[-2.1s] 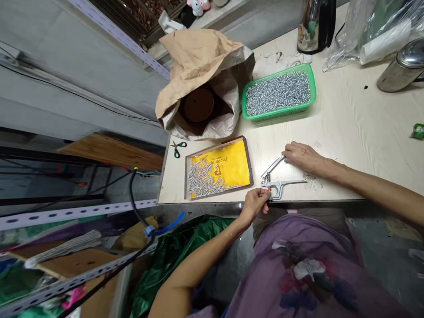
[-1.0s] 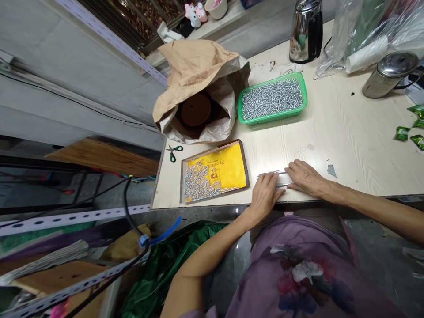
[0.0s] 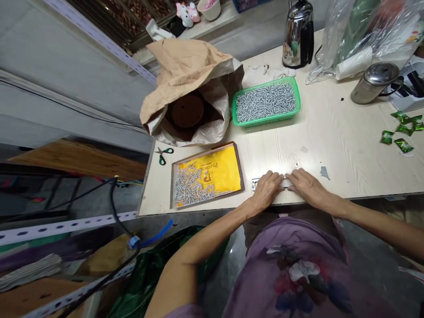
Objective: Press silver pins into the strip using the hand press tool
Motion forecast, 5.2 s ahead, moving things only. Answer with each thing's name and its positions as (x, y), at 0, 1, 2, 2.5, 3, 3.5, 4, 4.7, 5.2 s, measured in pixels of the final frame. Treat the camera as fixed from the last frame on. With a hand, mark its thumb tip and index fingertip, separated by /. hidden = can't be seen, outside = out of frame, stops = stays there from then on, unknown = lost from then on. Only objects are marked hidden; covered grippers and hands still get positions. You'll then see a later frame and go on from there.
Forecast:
silver hand press pliers: (284, 184) (257, 171) (250, 178) (267, 176) (275, 175) (276, 176) (277, 176) (290, 173) (293, 175)
small silver pin: hidden hidden hidden (262, 181) (266, 185) (267, 188) (266, 190) hidden hidden
left hand: (284, 186)/(283, 181) (287, 189)/(295, 176) (203, 173)/(207, 174) (264, 182)/(262, 184) (269, 184)/(265, 187) (269, 189)/(265, 194) (270, 189)/(266, 193) (289, 181)/(289, 163) (293, 180)/(289, 176)
right hand: (289, 183)/(287, 180) (249, 189)/(242, 188) (280, 173)/(278, 173) (295, 177)/(294, 183) (297, 176)/(295, 182) (291, 182)/(290, 176) (287, 182)/(281, 157) (293, 181)/(287, 163) (294, 178)/(296, 175)

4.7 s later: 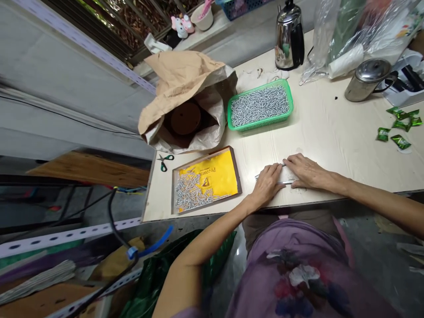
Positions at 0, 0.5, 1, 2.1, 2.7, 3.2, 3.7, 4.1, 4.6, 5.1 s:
silver hand press pliers: (283, 176) (286, 178) (278, 176) (251, 186) (258, 188) (267, 185) (269, 185) (270, 186) (271, 188) (285, 182)
left hand: (286, 183)/(285, 165) (290, 182)/(286, 178) (290, 189)/(290, 174) (271, 187)/(275, 182) (204, 178)/(208, 180) (257, 189)/(257, 191) (265, 194)/(263, 200) (265, 197)/(263, 201) (261, 194)/(261, 198) (285, 191)/(287, 172)
right hand: (290, 183)/(283, 165) (291, 180)/(292, 177) (291, 180)/(288, 166) (237, 171)/(234, 174) (264, 117)/(258, 112) (282, 188)/(282, 187) (286, 189)/(285, 192) (286, 194)/(277, 166) (285, 187)/(274, 172) (293, 189)/(283, 170)

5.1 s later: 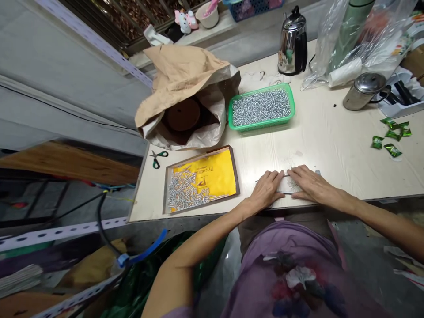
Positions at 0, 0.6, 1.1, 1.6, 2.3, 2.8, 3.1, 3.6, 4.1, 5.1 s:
silver hand press pliers: (285, 184) (287, 186) (271, 186) (270, 184) (264, 191) (267, 188) (269, 189) (270, 189) (270, 190) (285, 188)
small silver pin: hidden hidden hidden hidden hidden (254, 188) (260, 196) (259, 197) (260, 199) hidden
left hand: (284, 193)/(286, 174) (290, 189)/(285, 191) (298, 211)/(297, 192) (305, 220)/(300, 202) (198, 182)/(204, 184) (254, 190)/(254, 192) (263, 195)/(259, 199) (261, 198)/(256, 205) (263, 201)/(256, 207) (282, 198)/(286, 177)
right hand: (291, 191)/(282, 172) (292, 186)/(293, 192) (290, 172)/(288, 168) (258, 196)/(260, 196) (267, 87)/(267, 89) (283, 190)/(282, 189) (287, 195)/(285, 198) (287, 196)/(285, 201) (283, 199)/(275, 172) (291, 197)/(285, 175)

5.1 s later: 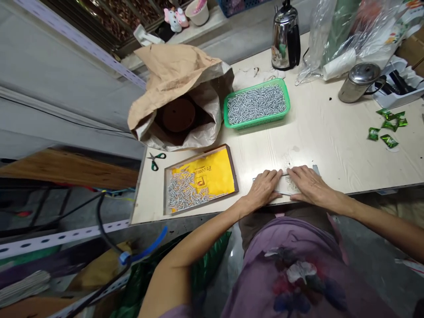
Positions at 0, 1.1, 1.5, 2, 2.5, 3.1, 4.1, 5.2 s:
silver hand press pliers: (282, 184) (266, 187) (265, 183) (252, 193) (252, 193) (264, 187) (265, 188) (276, 183)
left hand: (281, 193)/(284, 173) (293, 207)/(294, 192) (297, 213)/(296, 201) (203, 186)/(204, 187) (201, 188)/(205, 188) (255, 190)/(254, 194) (255, 197)/(256, 200) (280, 193)/(279, 171)
right hand: (290, 192)/(283, 171) (290, 170)/(287, 168) (259, 193)/(260, 195) (243, 168)/(241, 171) (263, 127)/(260, 121) (280, 193)/(280, 194) (278, 198)/(272, 168) (290, 188)/(275, 171)

